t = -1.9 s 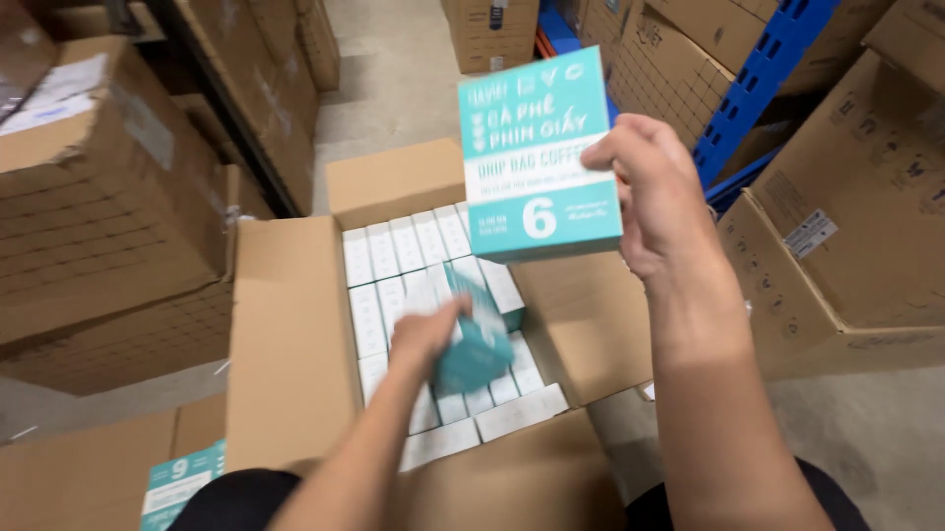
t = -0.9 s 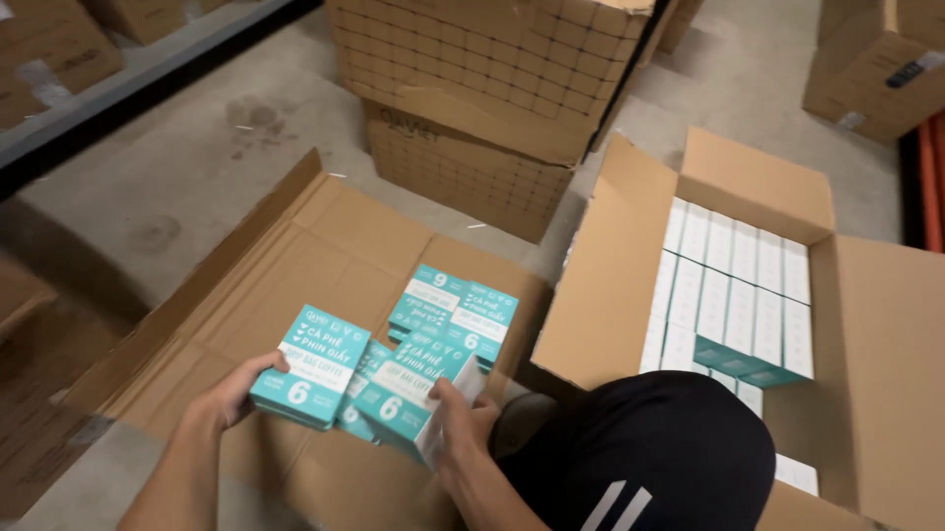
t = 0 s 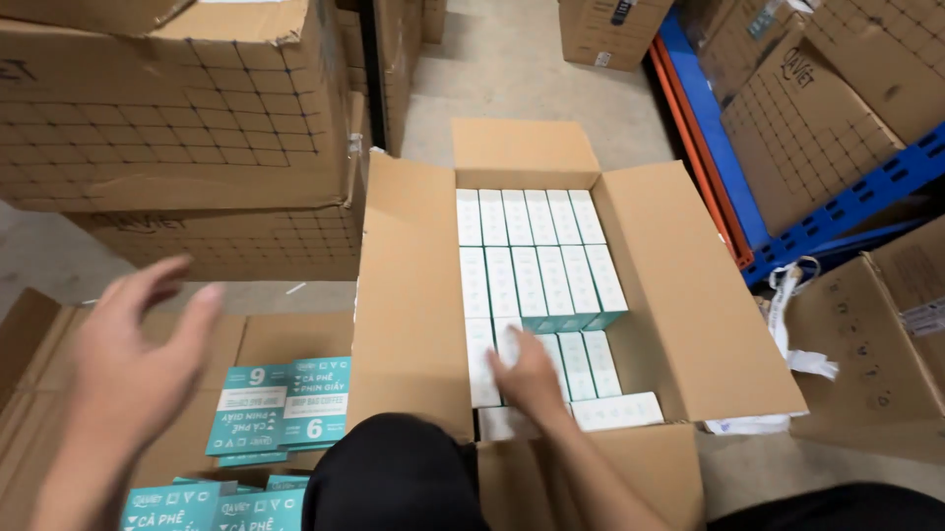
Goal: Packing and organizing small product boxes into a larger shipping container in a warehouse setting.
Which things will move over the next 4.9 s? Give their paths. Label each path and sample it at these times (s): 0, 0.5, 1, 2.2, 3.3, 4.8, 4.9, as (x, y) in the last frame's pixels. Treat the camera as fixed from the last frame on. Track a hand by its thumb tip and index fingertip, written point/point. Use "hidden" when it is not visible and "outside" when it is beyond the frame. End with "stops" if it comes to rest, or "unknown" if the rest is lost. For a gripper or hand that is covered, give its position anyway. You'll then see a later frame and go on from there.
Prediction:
teal and white coffee box pair: (493, 358) (514, 356) (442, 241) (320, 389) stops
teal and white coffee box pair: (616, 412) (616, 412) (616, 412) (585, 391) (505, 384) (243, 407) (243, 399)
left hand: (213, 301)/(197, 274) (282, 342)/(268, 315) (403, 286)/(393, 237) (281, 400)/(239, 392) outside (233, 387)/(249, 381) (229, 367)/(235, 371)
right hand: (493, 349)/(511, 325) (489, 378)/(543, 320) (480, 272)/(485, 182) (618, 404)/(582, 365) (527, 424)/(479, 365) (569, 295)/(585, 262) (563, 280)/(593, 253)

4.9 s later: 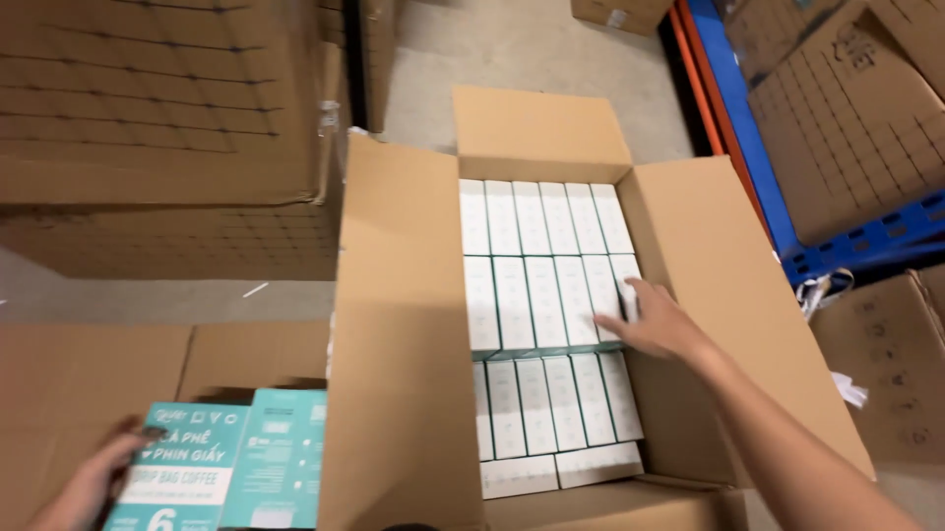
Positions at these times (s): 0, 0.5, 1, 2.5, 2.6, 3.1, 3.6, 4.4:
teal and white coffee box pair: (561, 301) (561, 301) (557, 294) outside outside outside outside outside
teal and white coffee box pair: (616, 295) (606, 302) (609, 303) outside outside outside outside outside
teal and white coffee box pair: (498, 302) (498, 302) (498, 302) (498, 302) (498, 302) (498, 302) (498, 302) (560, 276)
left hand: (156, 430)/(167, 431) (530, 328)/(491, 283) (604, 359)/(561, 318) outside outside outside (18, 496)/outside outside/(96, 425)
right hand: (596, 321)/(628, 281) (588, 322)/(640, 275) (605, 309)/(643, 257) outside outside outside (534, 364)/(551, 326) (550, 305)/(597, 252)

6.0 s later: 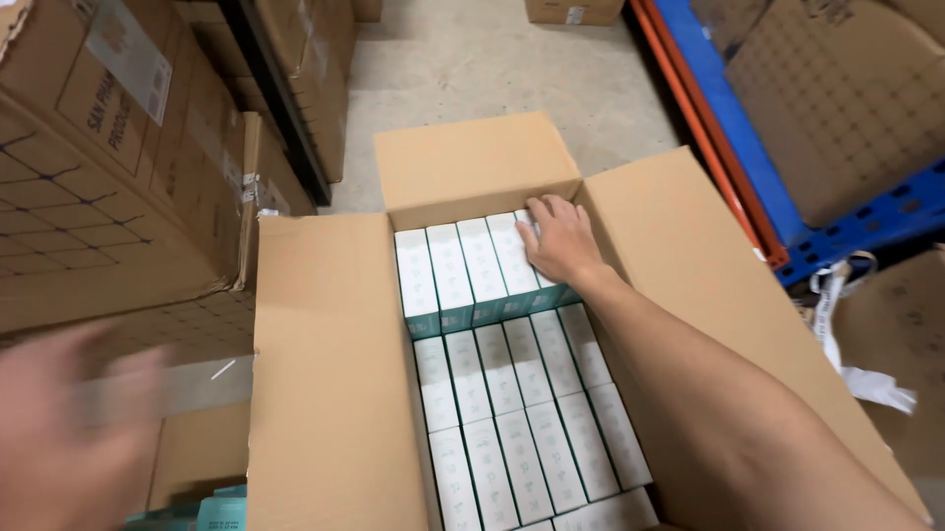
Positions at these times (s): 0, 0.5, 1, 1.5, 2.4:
teal and white coffee box pair: (540, 248) (558, 248) (568, 282) (582, 323) (589, 432)
teal and white coffee box pair: (496, 257) (490, 252) (498, 260) (512, 325) (509, 468)
right hand: (521, 224)/(530, 205) (525, 237)/(535, 209) (539, 268)/(542, 247) (558, 362)/(568, 296) (566, 468)/(618, 390)

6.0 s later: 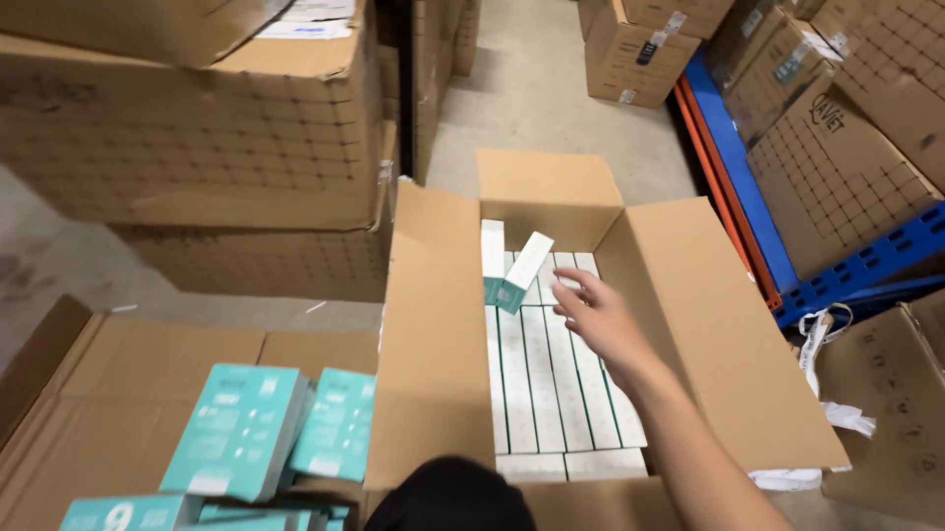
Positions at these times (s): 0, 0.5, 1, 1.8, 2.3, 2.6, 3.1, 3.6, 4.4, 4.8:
teal and white coffee box pair: (511, 264) (521, 249) (533, 256) outside hidden hidden hidden hidden hidden hidden
right hand: (549, 288)/(548, 278) (487, 236)/(525, 232) (520, 241)/(547, 222) outside/(282, 498) outside/(613, 443) (648, 508)/(644, 480) (732, 440)/(704, 413) (758, 323)/(744, 295) (757, 304)/(745, 276) (758, 309)/(744, 280)

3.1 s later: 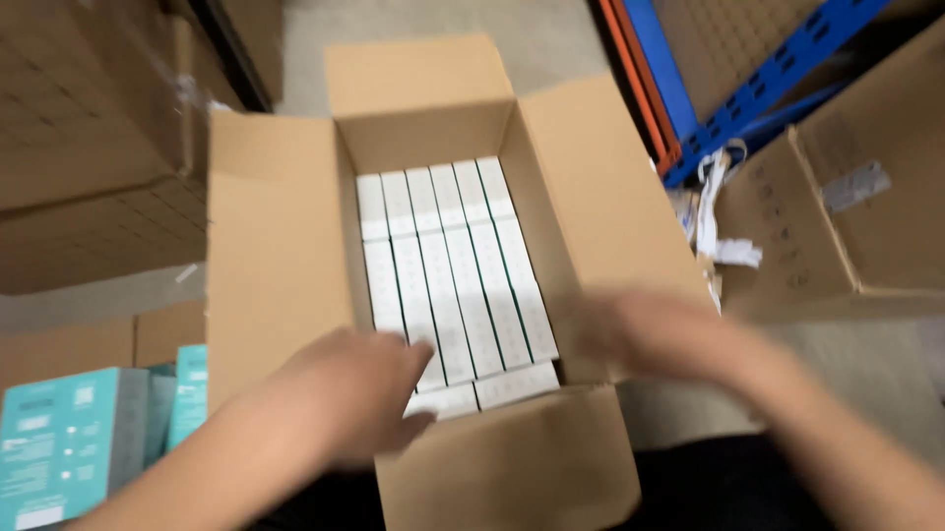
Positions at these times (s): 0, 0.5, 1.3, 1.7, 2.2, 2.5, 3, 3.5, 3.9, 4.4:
teal and white coffee box: (509, 330) (509, 330) (509, 330) (509, 330) (504, 312) (506, 315) (511, 312) (527, 269) (504, 262) (545, 253)
teal and white coffee box: (481, 336) (481, 336) (481, 336) (481, 336) (476, 322) (478, 322) (484, 316) (464, 272) (409, 273) (454, 263)
left hand: (431, 416)/(406, 382) (525, 384)/(532, 351) (523, 344)/(497, 296) (532, 330)/(493, 319) (530, 327)/(452, 311) (519, 330)/(445, 314) (539, 322)/(459, 301) (499, 274)/(474, 271) (445, 255)/(437, 231) (382, 243)/(439, 237)
right hand: (577, 348)/(560, 319) (604, 209)/(595, 177) (601, 188)/(593, 153) (599, 194)/(589, 161) (612, 197)/(602, 159) (613, 201)/(600, 161) (616, 197)/(606, 154) (584, 217)/(584, 170) (515, 281)/(504, 248) (544, 194)/(481, 236)

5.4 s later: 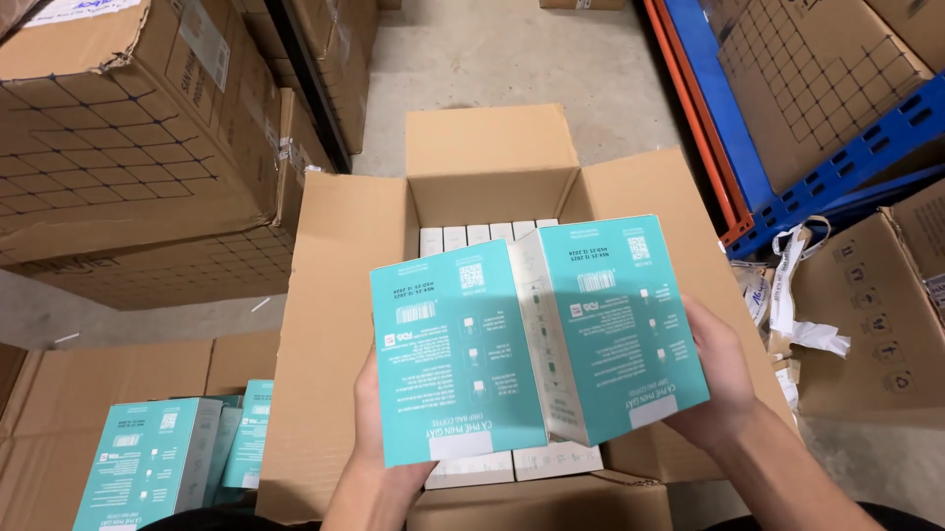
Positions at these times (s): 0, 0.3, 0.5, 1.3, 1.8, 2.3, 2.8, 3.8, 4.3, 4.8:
teal and white coffee box: (614, 329) (605, 328) (596, 324) (721, 382) (532, 390) (551, 372) (558, 283) (626, 209) stops
teal and white coffee box: (455, 354) (453, 355) (456, 356) (506, 425) (438, 382) (473, 374) (513, 278) (604, 211) stops
left hand: (386, 318)/(449, 320) (368, 318)/(445, 307) (416, 327)/(441, 333) (465, 458)/(453, 370) (455, 412)/(481, 398) (444, 347)/(474, 377) (540, 272)/(499, 289) (594, 378)/(545, 360) (596, 398)/(564, 408) (586, 403)/(551, 417)
right hand: (668, 287)/(612, 304) (648, 289)/(597, 301) (626, 287)/(589, 309) (777, 393)/(737, 323) (573, 349)/(532, 344) (568, 337)/(533, 336) (664, 243)/(683, 221) (812, 144)/(784, 149) (784, 169)/(786, 157) (772, 180)/(764, 172)

